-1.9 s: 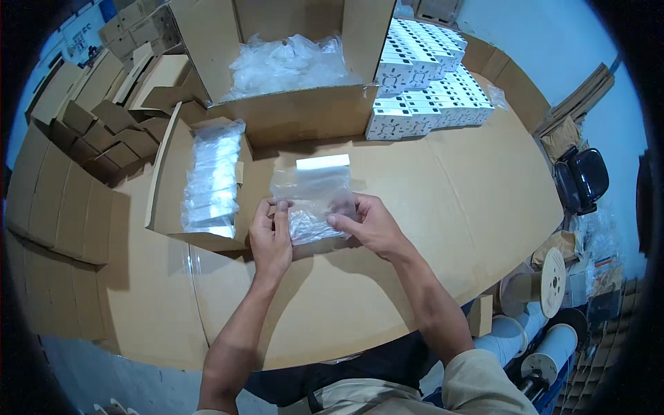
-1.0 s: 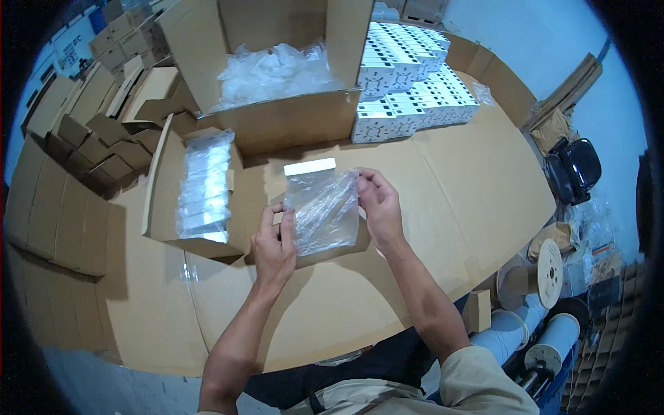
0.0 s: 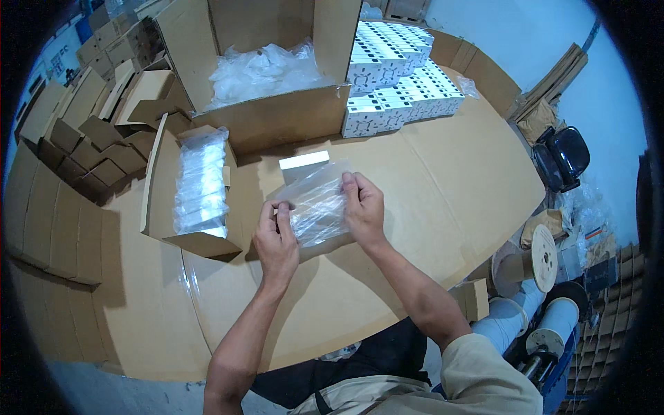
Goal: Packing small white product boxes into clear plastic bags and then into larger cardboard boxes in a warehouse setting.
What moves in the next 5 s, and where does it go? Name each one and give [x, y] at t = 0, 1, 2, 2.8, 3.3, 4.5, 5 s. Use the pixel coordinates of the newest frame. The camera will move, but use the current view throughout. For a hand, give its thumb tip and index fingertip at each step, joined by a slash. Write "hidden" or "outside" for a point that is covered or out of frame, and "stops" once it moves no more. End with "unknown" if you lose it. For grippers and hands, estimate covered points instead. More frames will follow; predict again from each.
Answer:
clear plastic bag: [316, 210] [310, 221] [314, 218] [312, 224] [313, 224] [304, 224] [312, 213]
left hand: [283, 205]/[290, 209] [276, 199]/[282, 202] [315, 215]/[288, 196] [314, 217]/[292, 198] [313, 217]/[291, 198] [324, 232]/[303, 207] [323, 232]/[301, 204]
right hand: [344, 174]/[340, 193] [323, 196]/[319, 198] [348, 171]/[342, 179] [314, 199]/[311, 180] [313, 200]/[312, 187] [304, 220]/[299, 201] [342, 159]/[335, 143]

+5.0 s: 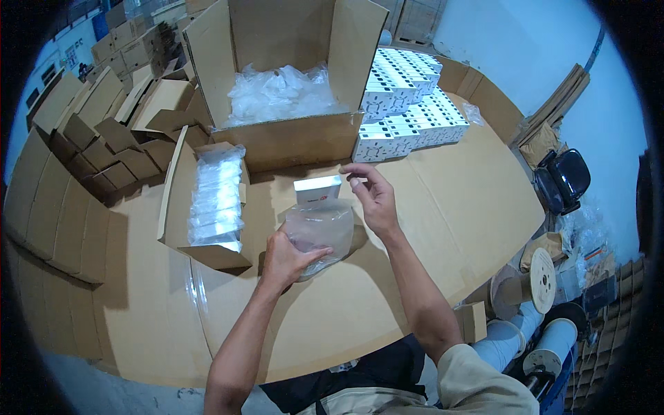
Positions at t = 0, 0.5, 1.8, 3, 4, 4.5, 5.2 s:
clear plastic bag: [320, 232] [319, 234] [318, 241] [315, 237] [311, 222] stops
small white product box: [317, 191] [317, 191] [323, 200] [315, 218] [311, 223] [311, 225] [315, 229]
left hand: [330, 251]/[309, 223] [328, 252]/[307, 223] [327, 252]/[307, 225] [303, 218]/[301, 217] [283, 209]/[301, 205] [312, 229]/[304, 215] [302, 219]/[294, 223]
right hand: [351, 183]/[346, 167] [333, 198]/[332, 180] [348, 190]/[354, 181] [329, 214]/[324, 210] [339, 201]/[324, 204] [328, 230]/[320, 209] [332, 219]/[340, 219]

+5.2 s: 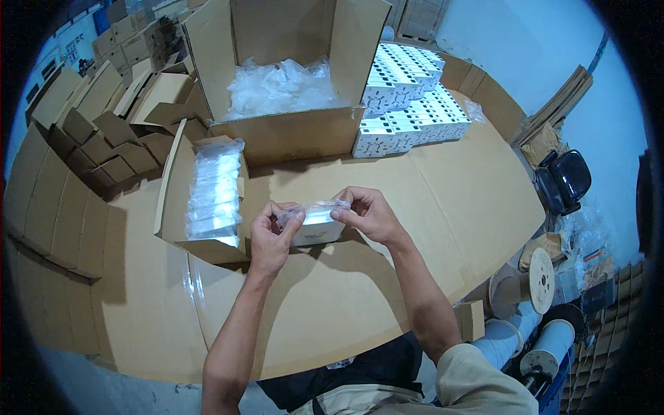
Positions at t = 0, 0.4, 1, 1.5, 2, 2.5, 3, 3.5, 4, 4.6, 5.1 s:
clear plastic bag: [314, 221] [316, 222] [314, 222] [325, 223] [311, 223] [262, 176] [212, 213] [201, 225] [208, 231] stops
small white product box: [315, 225] [317, 226] [316, 225] [325, 224] [311, 224] [264, 178] [215, 214] [203, 226] [208, 232] stops
left hand: [302, 215]/[294, 218] [303, 215]/[294, 214] [304, 216]/[287, 202] [312, 231]/[318, 215] [312, 230]/[299, 209] [302, 316]/[275, 280] [298, 325]/[274, 292] unknown
right hand: [332, 215]/[340, 215] [340, 212]/[333, 194] [337, 225]/[324, 209] [335, 225]/[327, 208] [332, 224]/[327, 210] [298, 193]/[296, 175] [251, 223]/[246, 200] [235, 229]/[209, 214] [238, 275]/[210, 228] [285, 262]/[260, 207] [334, 293]/[318, 248]

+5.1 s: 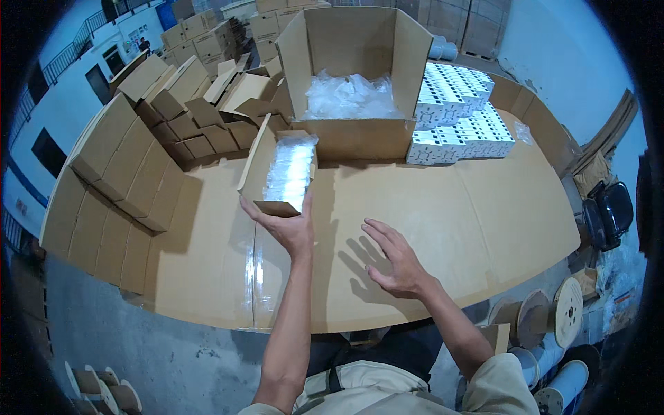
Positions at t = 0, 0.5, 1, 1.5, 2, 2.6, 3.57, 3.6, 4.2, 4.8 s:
clear plastic bag: [283, 199] [286, 234] [320, 242] hidden hidden hidden hidden hidden hidden hidden
small white product box: [283, 199] [286, 234] [320, 242] hidden hidden hidden hidden hidden hidden hidden
long cardboard box of bagged products: [284, 172] [319, 212] [363, 240] stops
left hand: [313, 194]/[242, 197] [308, 242]/[255, 206] [328, 266]/[301, 220] [332, 274]/[316, 236] [331, 261]/[324, 227] [332, 265]/[317, 244] [329, 266]/[325, 255] [330, 266]/[325, 255] [363, 278]/[354, 263] [343, 269]/[340, 262]
right hand: [373, 268]/[367, 226] [377, 249]/[389, 221] [398, 264]/[421, 255] [397, 259]/[422, 259] [398, 259]/[419, 260] [410, 265]/[424, 254] [397, 268]/[402, 262] [393, 271]/[397, 265] [377, 277]/[381, 271] [407, 265]/[409, 256]

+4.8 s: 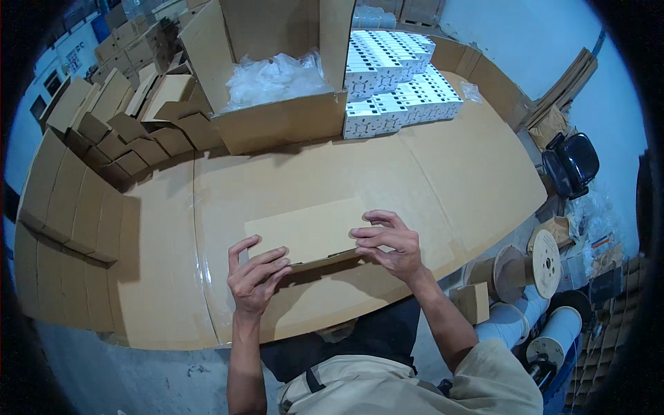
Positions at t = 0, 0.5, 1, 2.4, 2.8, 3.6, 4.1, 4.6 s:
long cardboard box of bagged products: [307, 237] [305, 241] [307, 240] [129, 258] [112, 293] [111, 290] [106, 296] [103, 296]
left hand: [289, 268]/[284, 262] [293, 266]/[289, 265] [293, 268]/[284, 260] [142, 294]/[114, 294] [123, 315]/[102, 321] [120, 312]/[101, 322] [115, 317]/[97, 334] [143, 188]/[122, 175]
right hand: [358, 251]/[359, 242] [334, 260]/[331, 219] [337, 261]/[328, 220] [399, 214]/[395, 194] [397, 213]/[393, 192] [396, 213]/[394, 193] [397, 216]/[395, 197] [390, 222]/[389, 201]

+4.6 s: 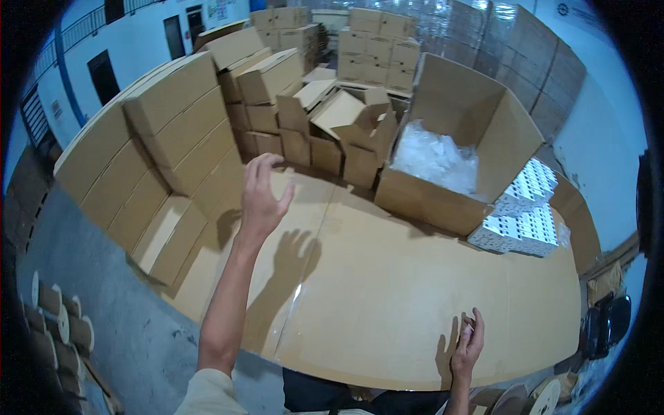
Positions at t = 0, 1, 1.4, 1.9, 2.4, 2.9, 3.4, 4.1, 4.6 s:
empty long cardboard box: [360, 121] [365, 115] [363, 102] [361, 96] [343, 41] [334, 199] [359, 237] [360, 225] [361, 227]
left hand: [290, 185]/[278, 159] [358, 131]/[362, 129] [360, 127]/[364, 122] [359, 107]/[363, 102] [342, 68]/[359, 52] [329, 276]/[351, 261] [340, 304]/[365, 290] [348, 279]/[373, 265] [389, 315]/[404, 268]
right hand: [470, 327]/[476, 310] [464, 331]/[473, 315] [463, 331]/[472, 314] [462, 331]/[471, 314] [462, 329]/[470, 314] [451, 325]/[462, 308] [453, 327]/[462, 310] stops

